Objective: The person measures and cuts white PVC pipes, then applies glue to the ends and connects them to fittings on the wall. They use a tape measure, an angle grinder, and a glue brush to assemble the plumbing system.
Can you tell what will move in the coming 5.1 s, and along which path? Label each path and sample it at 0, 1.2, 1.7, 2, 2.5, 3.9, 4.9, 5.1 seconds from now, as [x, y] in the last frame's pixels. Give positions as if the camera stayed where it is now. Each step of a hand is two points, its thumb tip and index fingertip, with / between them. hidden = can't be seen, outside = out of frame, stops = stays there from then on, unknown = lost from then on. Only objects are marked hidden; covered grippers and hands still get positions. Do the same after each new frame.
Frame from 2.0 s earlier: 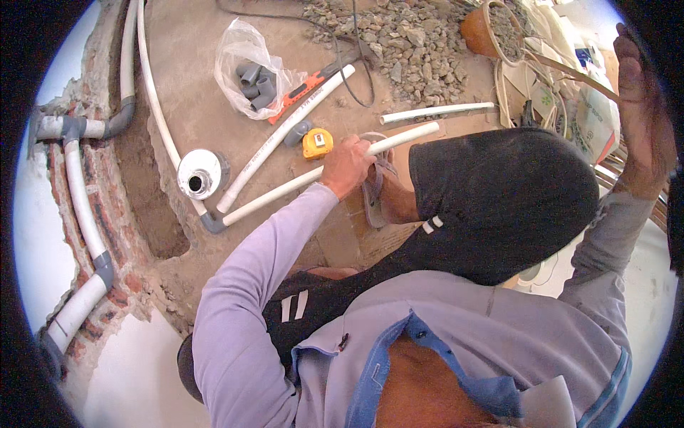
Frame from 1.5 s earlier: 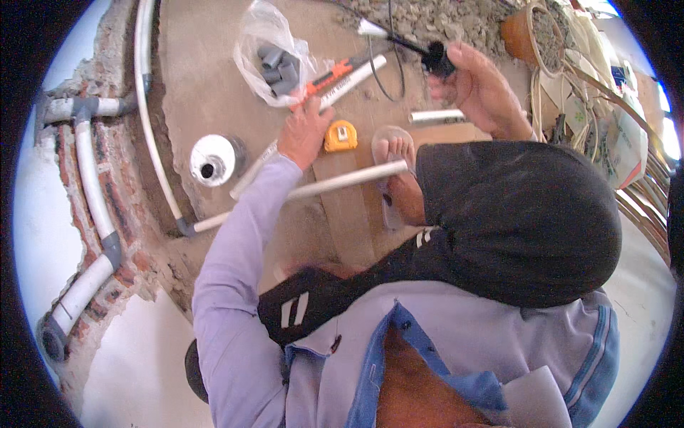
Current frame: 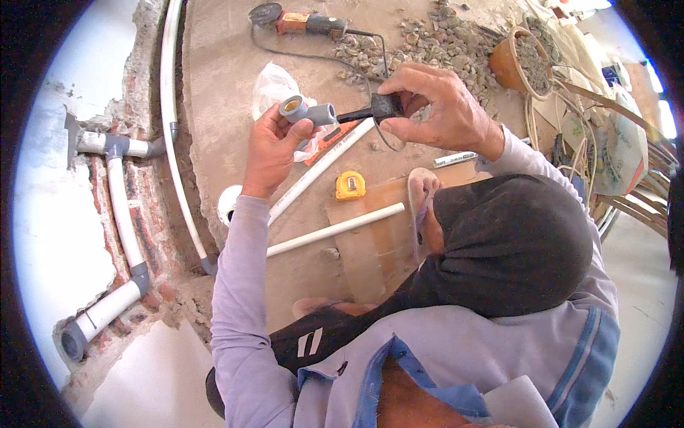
white PVC pipe with blue print: [318, 235] [318, 235] [318, 235] [318, 235] [318, 235] [318, 235] [244, 282] [212, 269]
black glue cap with brush: [383, 106] [310, 73] [220, 90] [236, 188] [231, 218] stops
gray elbow fitting with brass thread: [306, 111] [204, 109] [99, 217] [117, 266] [126, 272] [368, 94] [253, 290] outside
left hand: [309, 119]/[306, 107] [208, 114]/[190, 105] [105, 213]/[86, 212] [128, 256]/[104, 255] [140, 266]/[123, 258] [362, 114]/[376, 113] [269, 300]/[236, 280] [229, 294]/[197, 278]
right hand: [389, 119]/[389, 90] [317, 93]/[324, 60] [224, 110]/[216, 96] [245, 193]/[236, 179] [243, 213]/[232, 211] [372, 113]/[373, 106] [368, 316]/[253, 138] [269, 412]/[147, 367]

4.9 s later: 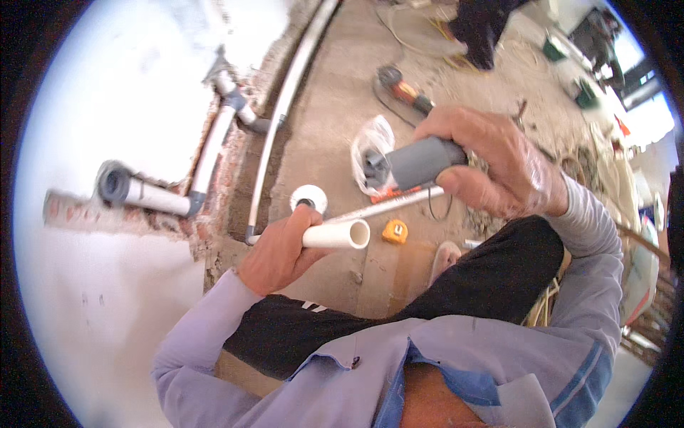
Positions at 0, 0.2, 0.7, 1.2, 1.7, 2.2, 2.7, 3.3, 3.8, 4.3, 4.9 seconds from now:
white PVC pipe with blue print: [312, 236] [303, 210] [305, 197] [298, 185] [289, 177] [173, 220] [163, 211] [154, 231] [155, 217] [143, 219] [155, 207]
gray elbow fitting with brass thread: [425, 162] [363, 192] [321, 196] [268, 200] [226, 188] [96, 210] [89, 208] [70, 211] [73, 209] [75, 206] [78, 192]
left hand: [332, 248]/[319, 224] [316, 225]/[298, 205] [307, 217]/[291, 197] [289, 203]/[272, 183] [275, 185]/[260, 174] [146, 203]/[145, 216] [146, 201]/[139, 209] [147, 228]/[116, 240] [146, 218]/[105, 222] [141, 218]/[94, 237] [148, 215]/[117, 201]
right hand: [445, 187]/[425, 139] [394, 212]/[368, 162] [375, 200]/[332, 155] [332, 196]/[282, 157] [269, 190]/[248, 143] [82, 225]/[101, 202] [81, 227]/[81, 216] [67, 211]/[63, 205] [119, 170]/[125, 162] [144, 222]/[143, 216] [68, 210]/[61, 201]

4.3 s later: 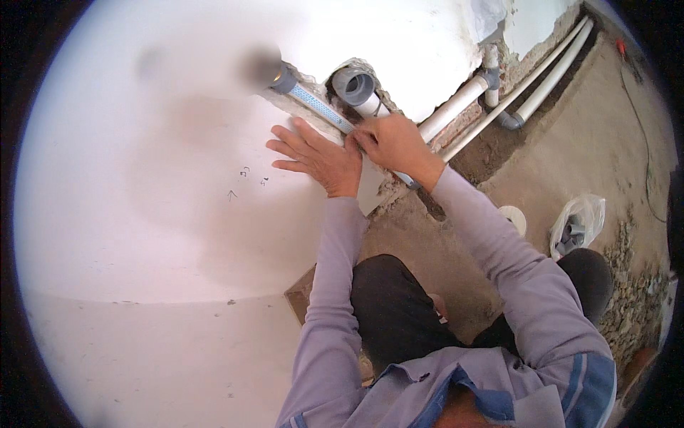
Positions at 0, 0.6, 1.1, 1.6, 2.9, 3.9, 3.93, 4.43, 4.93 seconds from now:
white PVC pipe with blue print: [347, 127] [354, 128] [355, 134] [356, 132] [344, 133] [349, 144] [352, 137] [347, 151] [352, 139]
gray elbow fitting with brass thread: [280, 78] [291, 69] [275, 78] [283, 74] [278, 83] [275, 79] [276, 72] [276, 77] [279, 79]
left hand: [353, 129]/[291, 120] [362, 131]/[338, 101] [361, 133]/[336, 102] [361, 132]/[334, 100] [334, 105]/[250, 87] [319, 101]/[256, 88] [322, 96]/[258, 83] [321, 95]/[262, 80] [330, 99]/[256, 87]
right hand: [359, 138]/[360, 131] [279, 81]/[272, 67] [268, 86]/[277, 77] [276, 69]/[280, 59] [276, 69]/[287, 52] [279, 75]/[307, 60] [282, 69]/[310, 54] stops

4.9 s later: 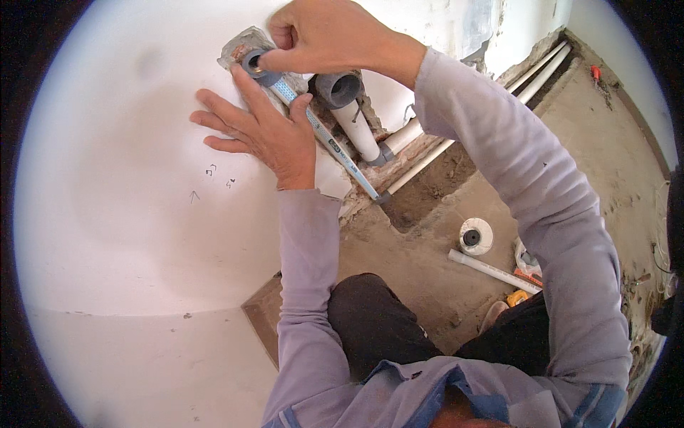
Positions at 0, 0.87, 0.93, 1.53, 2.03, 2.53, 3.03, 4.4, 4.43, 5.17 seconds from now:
white PVC pipe with blue print: [329, 142] [323, 138] [317, 143] [336, 146] [329, 136] [325, 130] [322, 127] [326, 139] stops
gray elbow fitting with brass thread: [261, 66] [264, 72] [252, 74] [250, 56] stops
left hand: [309, 97]/[234, 73] [310, 88]/[232, 51] [301, 106]/[225, 75] [315, 116]/[242, 81] [315, 116]/[246, 86] [311, 121]/[239, 95] [329, 134]/[259, 103] [336, 152]/[280, 108] [340, 150]/[286, 105] [335, 153]/[302, 113]
right hand: [271, 53]/[300, 45] [280, 42]/[318, 32] [268, 61]/[303, 49] [332, 159]/[337, 146] [330, 140]/[341, 135] [355, 185]/[359, 178] [360, 188]/[362, 179] [378, 188]/[377, 195] [381, 187]/[380, 193] [378, 183]/[376, 194]

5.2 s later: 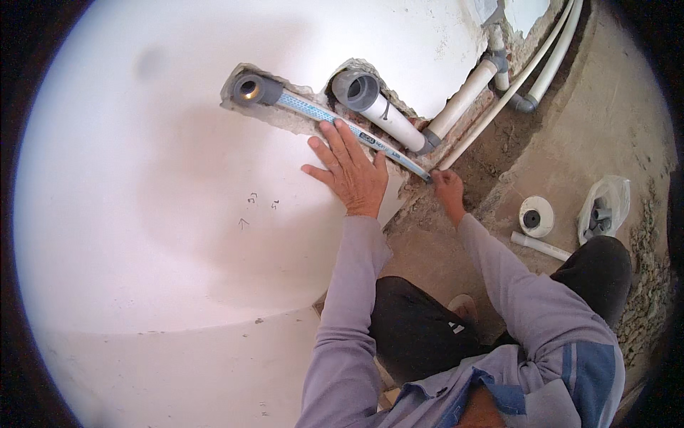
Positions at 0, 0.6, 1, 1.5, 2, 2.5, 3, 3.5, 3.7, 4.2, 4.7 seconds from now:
left hand: [382, 152]/[336, 122] [389, 162]/[364, 127] [411, 198]/[408, 159] [397, 184]/[403, 155] [389, 183]/[402, 154] [391, 202]/[397, 159] [395, 203]/[397, 171] [418, 286]/[422, 277] [433, 312]/[438, 306] [445, 189]/[437, 180] [443, 182]/[440, 175]
right hand: [434, 170]/[434, 182] [412, 173]/[419, 178] [416, 175]/[421, 171] [411, 192]/[417, 175] [392, 195]/[416, 167] [429, 203]/[432, 191] [432, 226]/[433, 231] [518, 218]/[515, 217] [596, 184]/[595, 176] [615, 188]/[614, 183] [628, 205]/[626, 201]

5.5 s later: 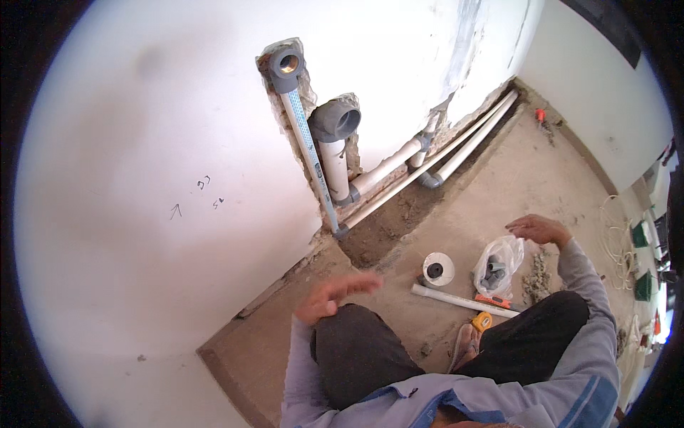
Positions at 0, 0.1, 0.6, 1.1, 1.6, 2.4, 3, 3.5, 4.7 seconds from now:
black glue cap with brush: [435, 271] [435, 271] [435, 271] [435, 271] [435, 271] [441, 257] [455, 248] stops
PVC glue can: [437, 270] [437, 270] [437, 270] [437, 270] [437, 270] [442, 258] [453, 249] stops
left hand: [332, 304]/[363, 278] [313, 318]/[352, 304] [320, 345]/[298, 310] [345, 298]/[338, 288] [454, 328]/[455, 313] [445, 277]/[432, 244] [451, 270]/[446, 235] stops
right hand: [512, 232]/[506, 226] [528, 221]/[517, 211] [560, 315]/[550, 303] [583, 299]/[568, 298] [501, 273]/[510, 257] [445, 265]/[441, 252] [464, 252]/[453, 245] [464, 251]/[459, 241] [459, 249]/[463, 244]

